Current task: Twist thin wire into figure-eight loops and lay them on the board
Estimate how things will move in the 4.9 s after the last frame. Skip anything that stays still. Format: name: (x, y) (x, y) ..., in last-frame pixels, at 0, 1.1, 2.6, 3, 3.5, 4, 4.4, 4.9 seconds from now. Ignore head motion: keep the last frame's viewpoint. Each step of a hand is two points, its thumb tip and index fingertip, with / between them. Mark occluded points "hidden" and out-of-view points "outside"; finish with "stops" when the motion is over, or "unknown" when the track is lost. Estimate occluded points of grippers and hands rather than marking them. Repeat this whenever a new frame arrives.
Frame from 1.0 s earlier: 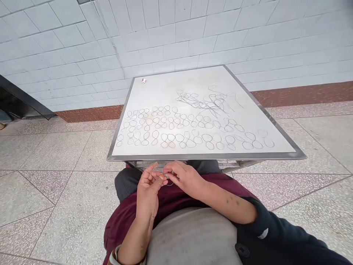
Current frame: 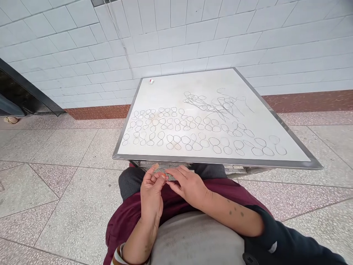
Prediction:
left hand: (165, 174)/(157, 166) (167, 175)/(160, 165) (169, 175)/(163, 166) (171, 177)/(165, 167) (169, 175)/(163, 167) (165, 175)/(158, 166) stops
right hand: (169, 181)/(165, 172) (172, 175)/(169, 174) (173, 173)/(169, 175) (172, 175)/(169, 177) (172, 175)/(171, 171) (169, 183)/(167, 177) (166, 187)/(166, 171) (168, 184)/(165, 174)

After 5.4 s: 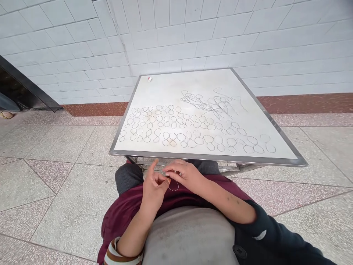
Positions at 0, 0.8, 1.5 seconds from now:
thin metal wire: (173, 183) (173, 179) (183, 166)
left hand: (171, 179)/(158, 161) (172, 175)/(158, 157) (173, 166)/(167, 155)
right hand: (167, 173)/(164, 174) (168, 168)/(167, 170) (180, 157)/(179, 160)

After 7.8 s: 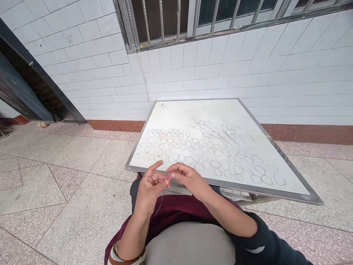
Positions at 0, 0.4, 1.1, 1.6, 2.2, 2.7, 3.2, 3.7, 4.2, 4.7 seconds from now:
thin metal wire: (164, 191) (164, 191) (165, 187) (164, 174) (162, 177) (170, 174) (169, 180) (170, 183) (172, 191) (171, 193)
left hand: (169, 178)/(161, 161) (164, 175)/(163, 164) (162, 175)/(161, 164) (163, 176)/(156, 164) (160, 176)/(153, 162) (168, 180)/(162, 165) (170, 183)/(164, 167) (171, 185)/(162, 167) (169, 195)/(163, 173) (170, 197)/(169, 174)
right hand: (169, 173)/(168, 173) (171, 172)/(171, 175) (171, 172)/(172, 175) (167, 174)/(167, 176) (166, 178)/(169, 182) (171, 174)/(167, 175) (169, 175)/(167, 176) (171, 172)/(170, 176) (175, 172)/(169, 171) (173, 177)/(164, 166)

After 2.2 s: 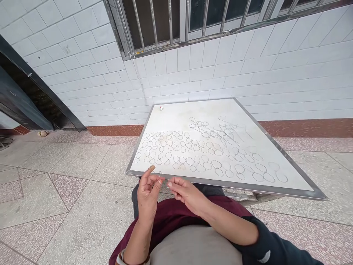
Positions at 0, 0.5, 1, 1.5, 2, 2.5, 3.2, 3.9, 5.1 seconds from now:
thin metal wire: (163, 182) (171, 178) (170, 184) (171, 187) (174, 195) (173, 197) (175, 197) (167, 195) (168, 191)
left hand: (161, 180)/(154, 167) (169, 184)/(162, 169) (171, 187)/(164, 171) (172, 189)/(162, 171) (171, 199)/(164, 177) (172, 201)/(170, 178) (172, 197)/(167, 179) (165, 197)/(159, 182) (167, 195)/(162, 179)
right hand: (167, 183)/(170, 186) (172, 178)/(168, 178) (169, 179)/(168, 180) (172, 176)/(171, 180) (175, 176)/(170, 175) (174, 180)/(164, 170) (172, 181)/(168, 171) (178, 185)/(165, 183) (174, 187)/(166, 189)

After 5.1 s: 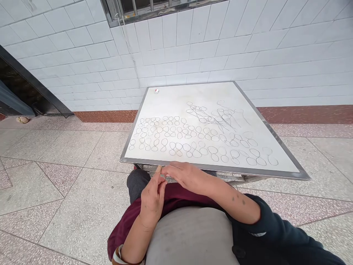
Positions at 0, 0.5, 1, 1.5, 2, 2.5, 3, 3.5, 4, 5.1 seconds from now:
thin metal wire: (165, 179) (164, 182) (164, 186) (166, 189) (166, 187) (164, 187) (164, 188) (163, 187) (162, 183) (168, 184)
left hand: (163, 183)/(159, 167) (162, 182)/(152, 165) (163, 181)/(153, 165) (166, 182)/(155, 165) (165, 182)/(155, 166) (164, 183)/(154, 168) (164, 183)/(153, 167) (162, 182)/(153, 168) (158, 180)/(150, 169) (161, 181)/(154, 167)
right hand: (171, 175)/(163, 177) (165, 177)/(162, 178) (161, 181)/(159, 187) (159, 182)/(156, 186) (162, 176)/(156, 177) (163, 176)/(155, 175) (159, 181)/(159, 183) (161, 177)/(155, 173) (160, 179)/(158, 183) (163, 177)/(164, 181)

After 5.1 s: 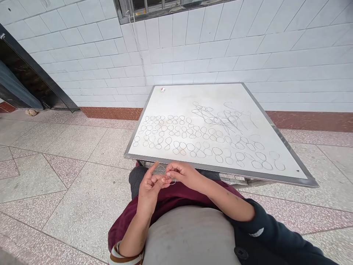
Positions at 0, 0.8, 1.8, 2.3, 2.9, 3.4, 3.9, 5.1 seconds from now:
thin metal wire: (172, 180) (174, 183) (172, 184) (163, 177) stops
left hand: (165, 177)/(158, 163) (169, 182)/(166, 167) (173, 186)/(164, 163) (161, 176)/(150, 161) (162, 176)/(152, 161) (161, 175)/(153, 162) (159, 175)/(152, 164) (162, 173)/(155, 163)
right hand: (167, 174)/(168, 177) (168, 177)/(169, 181) (167, 180)/(165, 182) (165, 179)/(164, 173) (164, 174)/(161, 172) (164, 174)/(160, 170) (164, 177)/(161, 172) (166, 176)/(160, 174)

